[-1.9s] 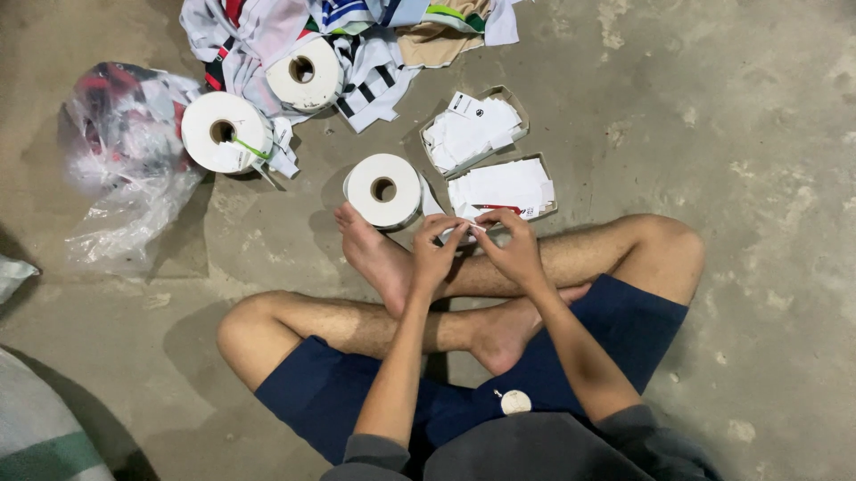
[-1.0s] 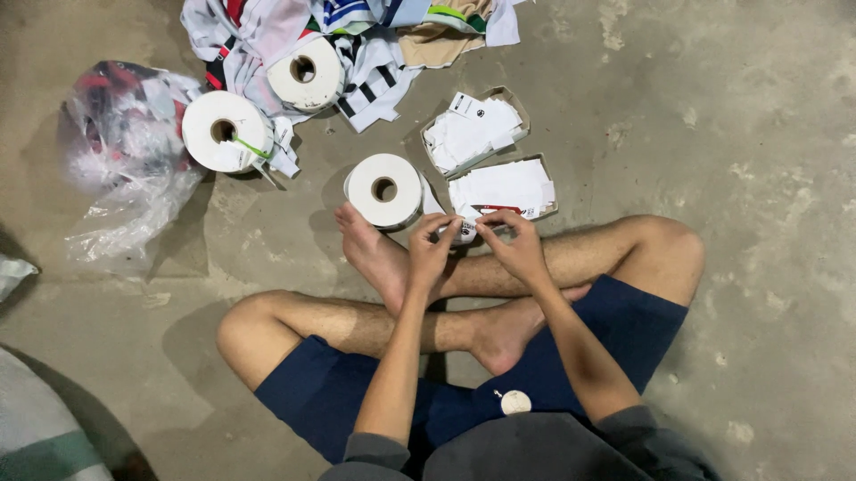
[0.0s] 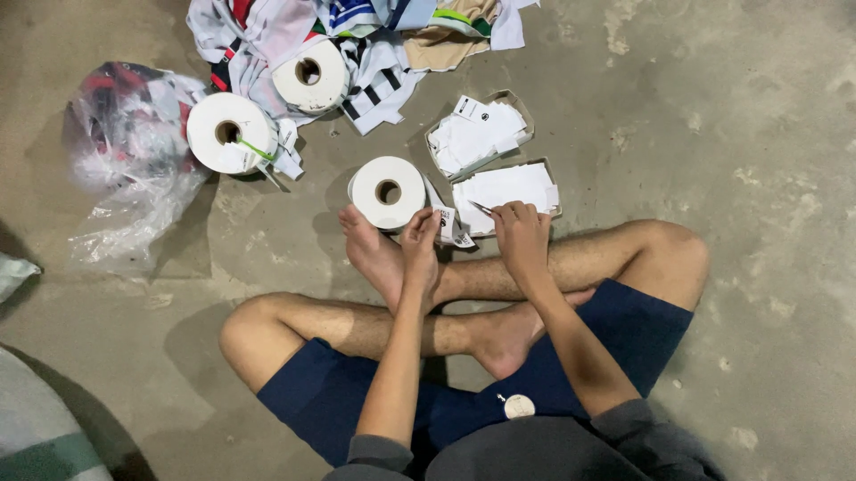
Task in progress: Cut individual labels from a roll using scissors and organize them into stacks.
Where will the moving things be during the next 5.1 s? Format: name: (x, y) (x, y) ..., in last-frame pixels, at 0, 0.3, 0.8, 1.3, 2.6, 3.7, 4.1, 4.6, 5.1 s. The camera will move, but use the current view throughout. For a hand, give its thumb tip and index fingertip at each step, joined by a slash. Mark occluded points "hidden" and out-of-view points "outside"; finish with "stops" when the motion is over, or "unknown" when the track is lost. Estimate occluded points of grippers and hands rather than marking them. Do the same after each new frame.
red thread snips: (494, 214) (495, 227) (494, 231) (497, 231) (498, 233) (510, 223) (509, 214) (514, 223) (510, 216)
cut white label: hidden hidden hidden hidden hidden hidden (470, 235) (493, 199) (502, 196)
left hand: (436, 213)/(435, 210) (442, 213)/(442, 210) (442, 211)/(442, 208) (460, 215)/(458, 210) (468, 222)/(466, 216) (472, 225)/(471, 219) (466, 219)/(472, 216) (438, 207)/(441, 204) (446, 209)/(448, 207)
right hand: (495, 217)/(496, 212) (507, 229)/(501, 219) (481, 237)/(493, 228) (480, 233)/(495, 225) (482, 234)/(494, 229) (498, 224)/(508, 219) (476, 233)/(475, 228) (530, 199)/(521, 198) (507, 218)/(520, 205)

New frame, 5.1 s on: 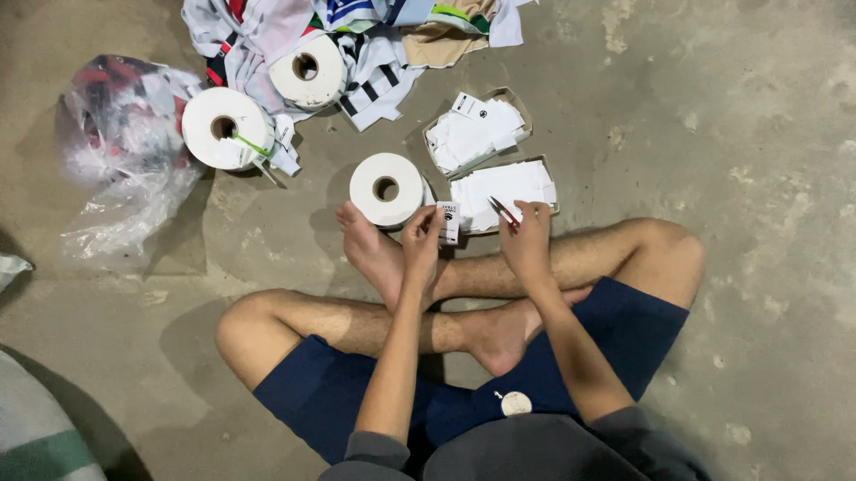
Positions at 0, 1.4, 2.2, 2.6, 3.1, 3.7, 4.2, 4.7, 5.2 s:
red thread snips: (507, 215) hidden (493, 233) stops
left hand: (443, 208)/(445, 206) (478, 232)/(473, 227) (477, 229)/(471, 224) (470, 225)/(465, 219) (462, 217)/(458, 204) (395, 218)/(395, 168) (401, 218)/(403, 160) (400, 222)/(404, 156) (411, 225)/(421, 161)
right hand: (504, 217)/(517, 204) (495, 210)/(496, 205) (494, 214)/(500, 199) (506, 206)/(520, 194) (490, 216)/(506, 200) (528, 202)/(539, 189) (546, 196)/(550, 183) stops

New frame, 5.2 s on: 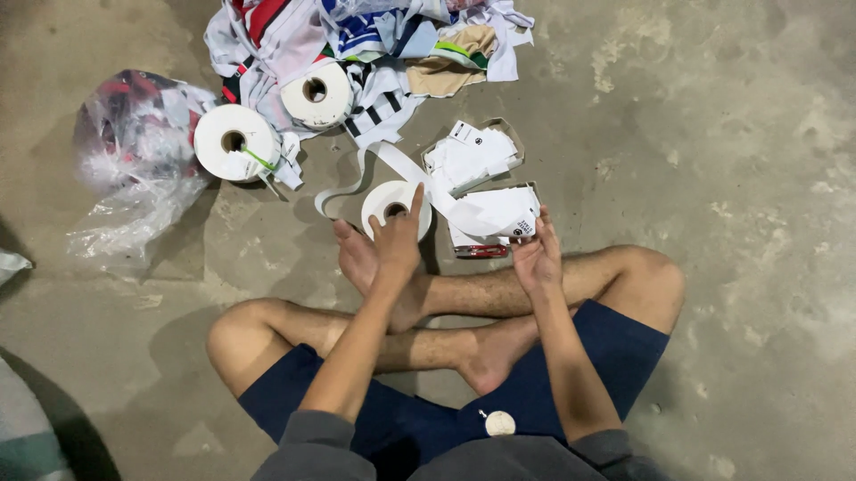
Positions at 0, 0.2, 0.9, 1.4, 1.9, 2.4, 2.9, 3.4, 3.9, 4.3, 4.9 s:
left hand: (405, 244)/(417, 184) (399, 252)/(419, 186) (436, 228)/(415, 186) (437, 237)/(425, 191) (438, 248)/(431, 198) (432, 241)/(420, 194) (441, 247)/(429, 191) (472, 244)/(456, 194) (467, 258)/(464, 253) (467, 253)/(461, 246) (462, 253)/(456, 245)
right hand: (539, 221)/(543, 206) (539, 220)/(543, 205) (542, 221)/(544, 206) (542, 220)/(543, 206) (539, 220)/(542, 205) (540, 222)/(541, 208) (540, 223)/(542, 208) (521, 227)/(529, 210) (479, 249)/(491, 230) (469, 257)/(472, 239) (464, 256)/(465, 244)

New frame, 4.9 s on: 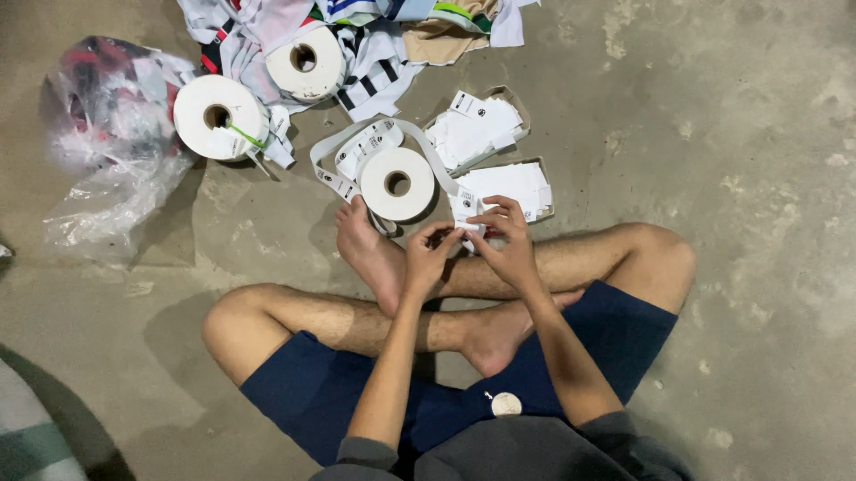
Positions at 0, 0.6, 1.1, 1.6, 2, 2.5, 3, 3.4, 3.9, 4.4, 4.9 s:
red thread snips: hidden hidden (500, 229) (494, 226) (586, 249) (577, 286) (573, 286) (571, 283) (562, 282) (542, 270) (539, 278)
left hand: (465, 229)/(459, 221) (463, 230)/(459, 224) (444, 218)/(440, 212) (430, 203)/(426, 197) (464, 241)/(458, 238) (504, 276)/(502, 265) (498, 266)/(501, 266) (499, 267)/(501, 265) (493, 267)/(499, 265) (451, 239)/(457, 235) (460, 245)/(461, 244)
right hand: (468, 232)/(468, 220) (471, 227)/(472, 220) (492, 220)/(491, 210) (496, 228)/(496, 225) (571, 251)/(587, 221) (524, 271)/(530, 260) (526, 270)/(523, 264) (530, 267)/(525, 265) (519, 271)/(514, 264) (523, 271)/(539, 251) (521, 284)/(538, 265)

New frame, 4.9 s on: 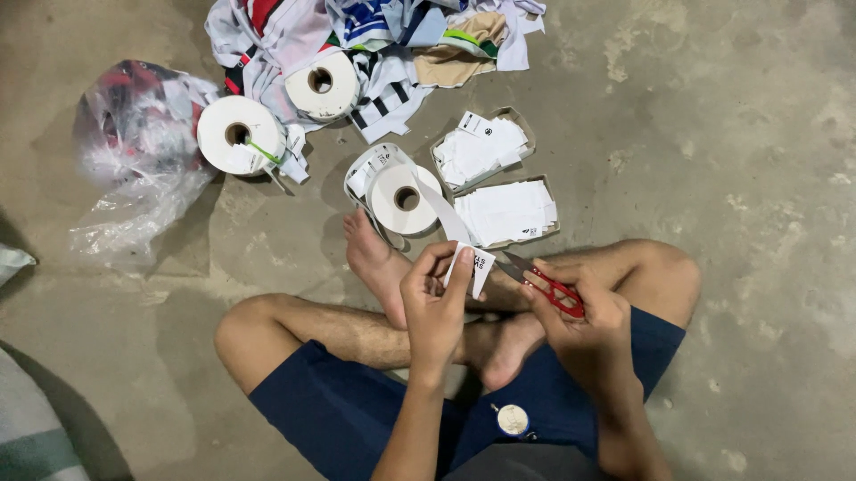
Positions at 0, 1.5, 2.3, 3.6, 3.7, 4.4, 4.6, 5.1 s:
red thread snips: (543, 285) (552, 296) (550, 297) (556, 269) (564, 259) (542, 185) (535, 158) (527, 210)
cut white label: hidden hidden hidden (506, 277) (516, 265) (505, 188) (493, 164) hidden
left hand: (466, 252)/(468, 251) (499, 273)/(489, 264) (508, 277)/(501, 271) (501, 265)/(506, 269) (489, 256)/(497, 255) (454, 241)/(443, 225) (449, 243)/(441, 232) (472, 245)/(465, 239)
right hand: (526, 291)/(542, 272) (534, 299)/(556, 287) (530, 300)/(554, 290) (520, 280)/(523, 266) (529, 265)/(534, 264) (519, 184)/(526, 199) (512, 157)/(517, 172) (508, 209)/(500, 220)

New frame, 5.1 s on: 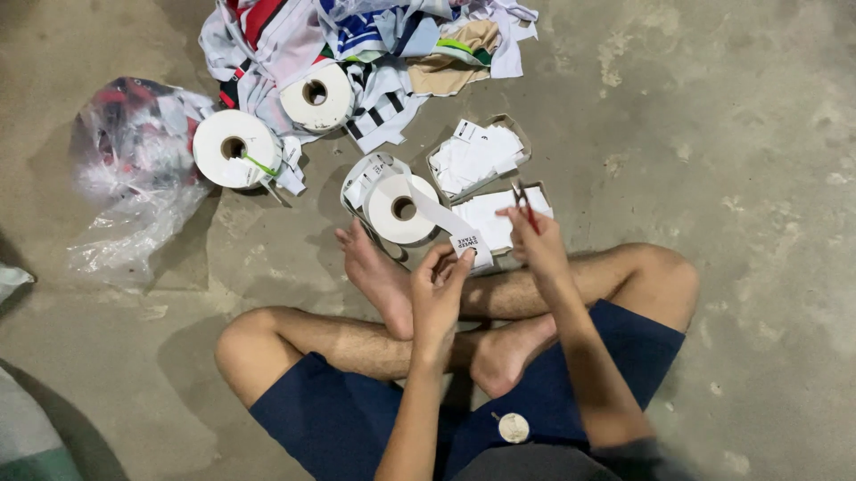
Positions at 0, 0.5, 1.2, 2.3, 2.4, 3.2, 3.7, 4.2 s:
red thread snips: (526, 210) (536, 247) (565, 274) (592, 252) (567, 261) (557, 276) stops
left hand: (472, 247)/(464, 242) (516, 296)/(516, 292) (476, 291)/(481, 234) (497, 270)/(497, 264) (505, 274)/(509, 271) (510, 284)/(498, 259) (498, 275)/(500, 274) (499, 271)/(501, 270)
right hand: (506, 210)/(499, 221) (517, 255)/(499, 252) (551, 277)/(526, 263) (576, 253)/(553, 244) (546, 259)/(530, 249) (515, 284)/(519, 267) (518, 287)/(522, 275) (529, 277)/(523, 255)

